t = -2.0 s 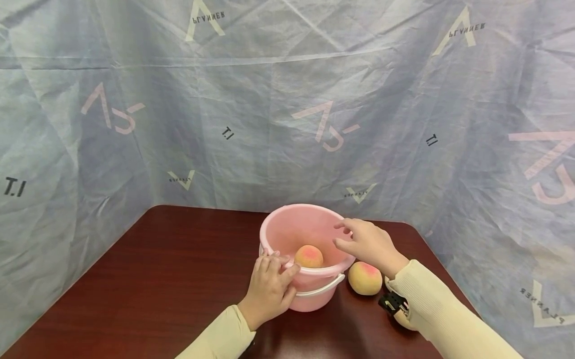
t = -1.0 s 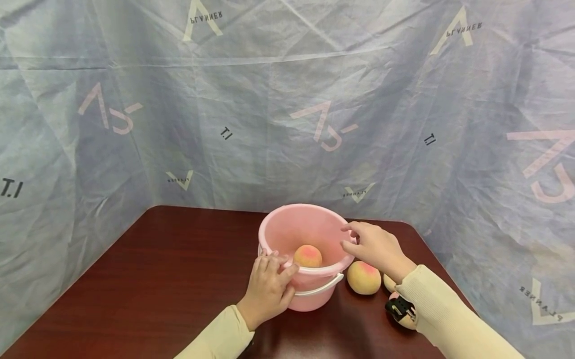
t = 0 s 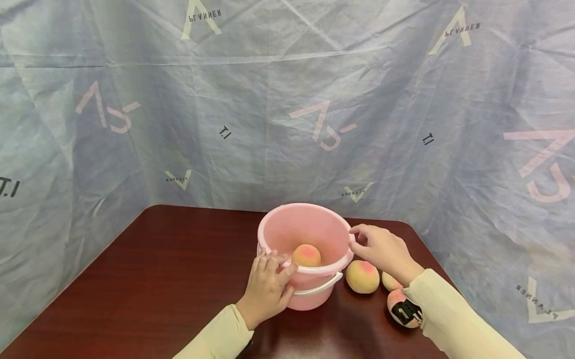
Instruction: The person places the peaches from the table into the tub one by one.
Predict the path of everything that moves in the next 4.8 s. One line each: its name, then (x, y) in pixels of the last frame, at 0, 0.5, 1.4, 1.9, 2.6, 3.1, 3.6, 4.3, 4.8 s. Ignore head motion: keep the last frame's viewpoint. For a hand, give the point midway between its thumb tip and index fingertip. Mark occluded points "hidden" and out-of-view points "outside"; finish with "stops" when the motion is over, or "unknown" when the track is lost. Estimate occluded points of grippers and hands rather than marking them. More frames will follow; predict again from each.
left hand: (293, 274) (292, 274) (297, 273) (296, 275) (301, 285) (301, 273) stops
right hand: (352, 238) (354, 240) (362, 248) (366, 256) (371, 265) (372, 269) (374, 272) (390, 282) (398, 289)

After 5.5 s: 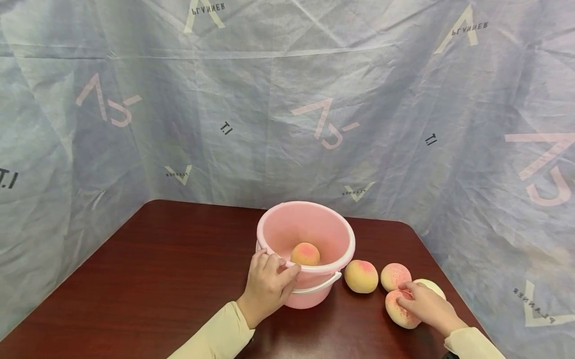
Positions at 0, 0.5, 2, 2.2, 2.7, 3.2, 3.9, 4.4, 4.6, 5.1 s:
pink speckled peach: (403, 309) hidden (397, 322) (397, 322) (397, 322) (397, 323) (398, 316) (391, 308) (388, 297) (388, 288)

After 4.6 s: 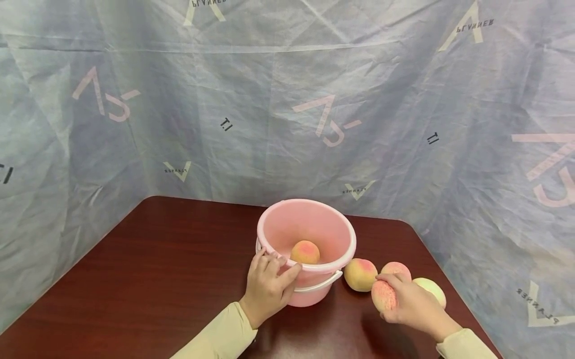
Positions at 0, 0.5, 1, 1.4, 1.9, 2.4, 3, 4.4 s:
pink speckled peach: (388, 297) (388, 288) (386, 285) (387, 282) (387, 278) (390, 278) (394, 274) (390, 262)
right hand: (380, 298) (379, 288) (378, 284) (378, 282) (379, 276) (381, 277) (386, 274) (383, 261)

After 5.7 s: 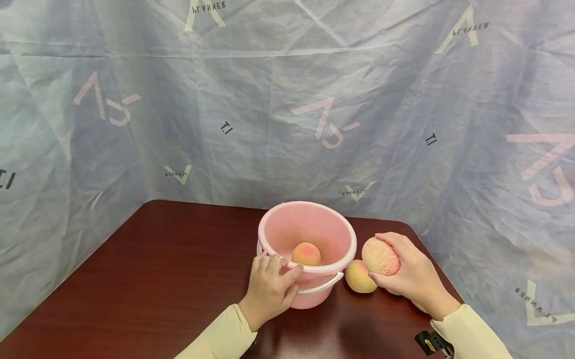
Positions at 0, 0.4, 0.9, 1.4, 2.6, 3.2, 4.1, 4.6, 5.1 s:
pink speckled peach: (381, 256) (381, 252) (382, 254) (379, 253) (374, 251) (375, 252) (373, 251) (371, 249) (368, 248)
left hand: (298, 273) (299, 272) (306, 270) (309, 269) (305, 267) (306, 271) (308, 275) stops
right hand: (375, 255) (376, 252) (376, 253) (375, 253) (369, 251) (370, 252) (369, 251) (366, 249) (362, 248)

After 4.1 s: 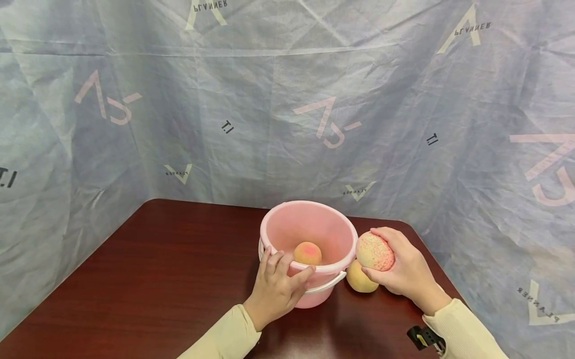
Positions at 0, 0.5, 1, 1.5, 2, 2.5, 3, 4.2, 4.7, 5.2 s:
pink speckled peach: (376, 251) (373, 249) (371, 248) (364, 243) (355, 242) (351, 239) (346, 239) (341, 239) stops
left hand: (311, 275) (312, 277) (312, 278) (312, 277) (312, 278) (311, 277) (308, 274) (309, 273) (309, 274) (297, 269)
right hand: (371, 251) (368, 249) (365, 248) (358, 243) (350, 241) (346, 240) (342, 238) (336, 238) (335, 238) (331, 239)

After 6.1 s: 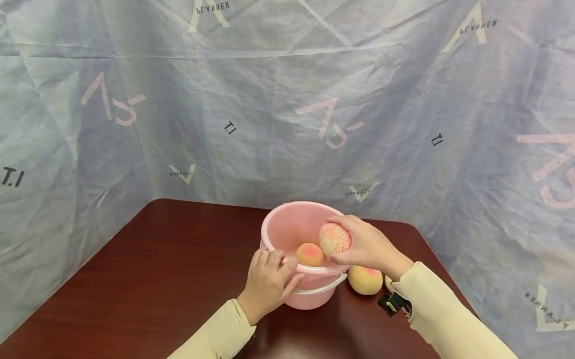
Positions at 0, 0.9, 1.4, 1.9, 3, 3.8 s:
pink speckled peach: (335, 240) (333, 238) (329, 238) (322, 250) hidden hidden
right hand: (329, 238) (327, 238) (323, 238) (323, 234) (337, 233) (348, 233)

